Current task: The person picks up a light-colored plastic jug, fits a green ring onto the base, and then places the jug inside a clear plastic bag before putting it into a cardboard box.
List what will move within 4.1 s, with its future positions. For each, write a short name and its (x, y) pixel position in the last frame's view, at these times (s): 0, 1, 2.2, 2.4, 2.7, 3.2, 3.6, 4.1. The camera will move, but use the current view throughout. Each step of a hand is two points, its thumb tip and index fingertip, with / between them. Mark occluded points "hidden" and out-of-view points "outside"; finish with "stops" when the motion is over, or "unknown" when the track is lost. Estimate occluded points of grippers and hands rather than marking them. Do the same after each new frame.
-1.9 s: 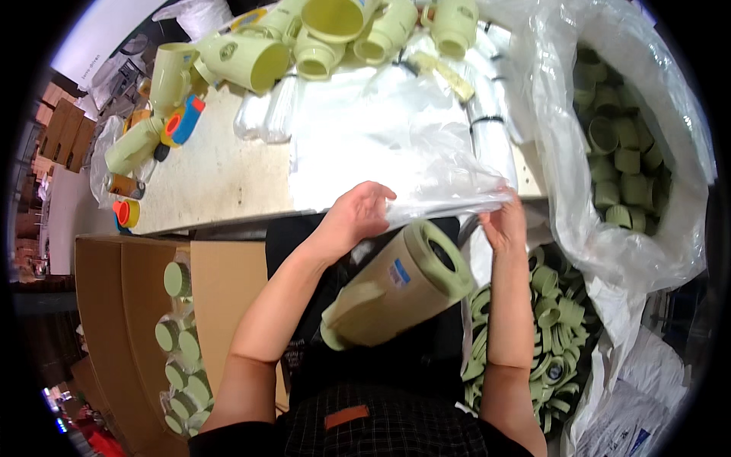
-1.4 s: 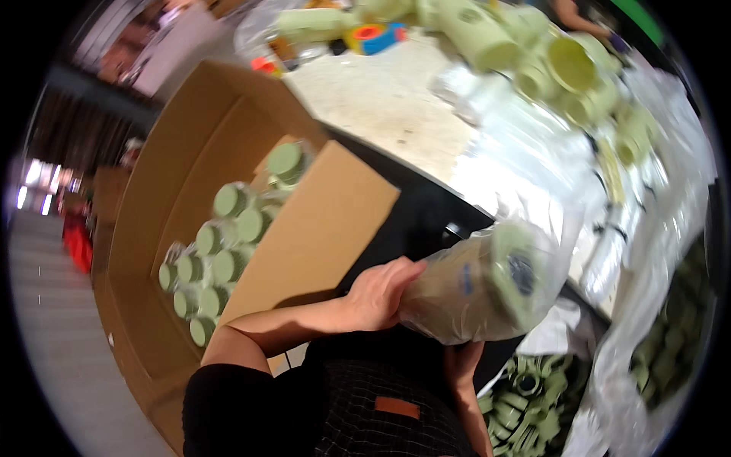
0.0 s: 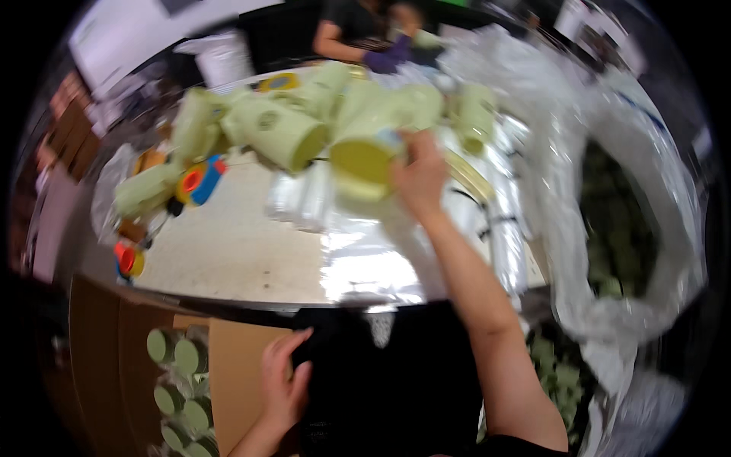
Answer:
light green plastic jug: (371, 137) (398, 310) (412, 385) (418, 371) (427, 387) (429, 398) (428, 400) (437, 404)
green base ring: hidden hidden hidden hidden (459, 361) (473, 373) (473, 377) (477, 386)
green cup-shaped cap: hidden (533, 294) hidden hidden (379, 426) hidden hidden hidden
left hand: (303, 364)/(297, 338) (327, 326)/(342, 310) (394, 422)/(383, 375) (394, 391)/(387, 362) (399, 393)/(403, 370) (421, 420)/(415, 387) (408, 419)/(401, 382) (412, 424)/(421, 396)
right hand: (400, 162)/(399, 136) (556, 291)/(542, 276) (517, 342)/(531, 333) (526, 349)/(532, 347) (462, 402)/(466, 366) (470, 399)/(471, 365) (463, 397)/(470, 361) (462, 339)/(438, 353)

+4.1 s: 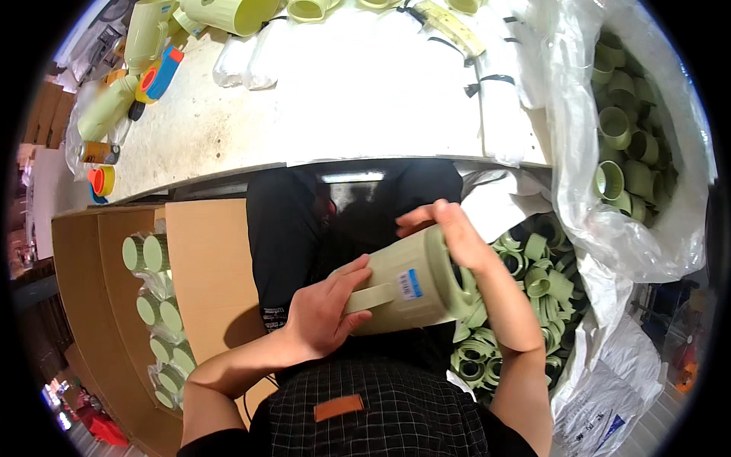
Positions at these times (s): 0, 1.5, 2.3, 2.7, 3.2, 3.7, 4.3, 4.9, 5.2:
light green plastic jug: (402, 288) (391, 262) (125, 298) (176, 372) (179, 398) hidden hidden hidden hidden
light green plastic jug: (232, 13) (232, 13) (232, 13) (232, 13) (232, 13) outside (487, 134) (380, 308) (319, 254)
light green plastic jug: hidden hidden hidden hidden (372, 62) (372, 62) (362, 176) (177, 75) (177, 75)
clear plastic bag: hidden (440, 152) (105, 297) (172, 369) (178, 397) hidden hidden hidden hidden
green base ring: (452, 272) (441, 239) hidden hidden hidden hidden hidden hidden hidden
green cup-shaped cap: hidden (323, 300) (160, 335) (167, 382) (170, 399) hidden hidden hidden hidden
left hand: (367, 310)/(376, 273) (381, 174)/(381, 169) (149, 351)/(145, 343) (171, 360)/(174, 362) (172, 388)/(168, 392) (245, 233)/(213, 209) (284, 196)/(264, 175) (317, 261)/(325, 251) (237, 242)/(253, 226)
right hand: (434, 206)/(408, 225) (494, 200)/(497, 203) (236, 375)/(181, 334) (327, 297)/(317, 270) (241, 31)/(269, 7) outside (575, 88)/(538, 59) (408, 209)/(409, 204) (585, 191)/(592, 184)

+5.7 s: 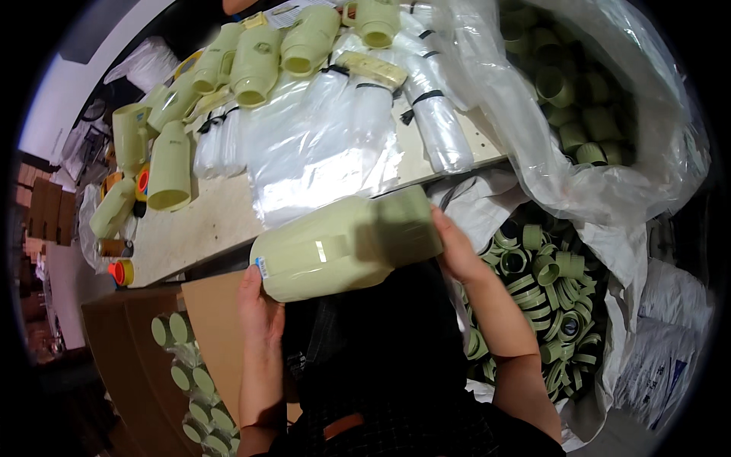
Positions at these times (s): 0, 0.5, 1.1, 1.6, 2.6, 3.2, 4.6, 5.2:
light green plastic jug: (329, 248) (323, 270) (377, 285) (348, 283) (369, 304) (370, 318) (375, 294) (260, 296)
clear plastic bag: hidden hidden hidden hidden hidden hidden (402, 198) (246, 268)
green base ring: hidden hidden hidden (432, 267) (410, 263) (430, 289) (410, 260) (223, 250)
green cup-shaped cap: (405, 225) (419, 276) (366, 327) (341, 349) hidden (306, 349) (320, 342) (200, 400)
left hand: (251, 266)/(265, 251) (225, 270)/(235, 253) (356, 314)/(334, 257) (298, 304)/(300, 284) (359, 344)/(350, 311) (363, 370)/(351, 342) (352, 229)/(351, 217) (263, 373)/(242, 363)
right hand: (450, 200)/(423, 188) (427, 308)/(432, 244) (502, 288)/(503, 281) (466, 259)/(462, 249) (401, 294)/(399, 258) (396, 209)/(383, 245) (457, 200)/(455, 198) (312, 376)/(288, 343)

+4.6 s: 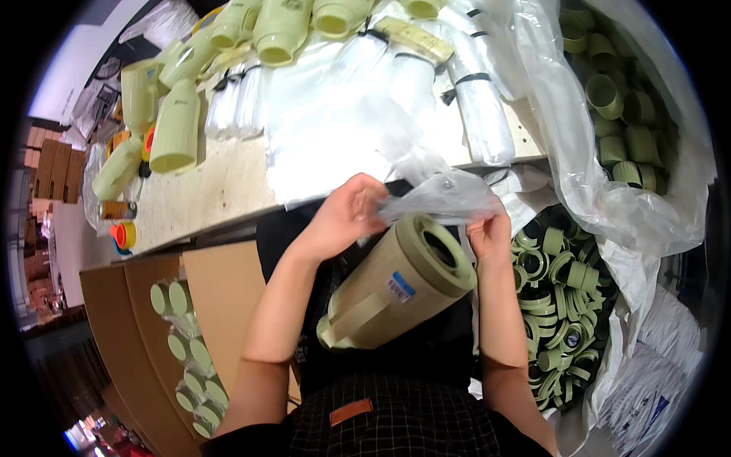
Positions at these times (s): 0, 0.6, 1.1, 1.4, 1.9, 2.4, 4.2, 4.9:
light green plastic jug: (394, 286) (269, 274) (184, 387) (189, 363) hidden hidden hidden hidden
light green plastic jug: (177, 128) (177, 128) (177, 128) (177, 128) (177, 126) (180, 168) (387, 298) (367, 327)
clear plastic bag: (432, 183) (256, 242) (186, 387) (192, 364) hidden hidden hidden hidden
green base ring: (436, 254) (232, 222) hidden hidden hidden hidden hidden hidden
green base ring: hidden hidden hidden hidden hidden hidden (523, 266) (416, 310)
green cup-shaped cap: (329, 332) (197, 372) (165, 378) (180, 360) hidden hidden hidden hidden
green cup-shaped cap: hidden hidden hidden hidden hidden (547, 224) (329, 348) hidden
left hand: (378, 212)/(378, 199) (264, 355)/(242, 343) (186, 391)/(194, 392) (184, 376)/(181, 378) (150, 161)/(165, 156) (181, 193)/(183, 186) (340, 301)/(343, 277) (337, 328)/(342, 307)
right hand: (490, 193)/(488, 191) (316, 365)/(293, 327) outside (204, 428)/(185, 431) (591, 128)/(590, 111) (572, 217)/(562, 204) (538, 268)/(543, 275) (420, 371)/(417, 312)

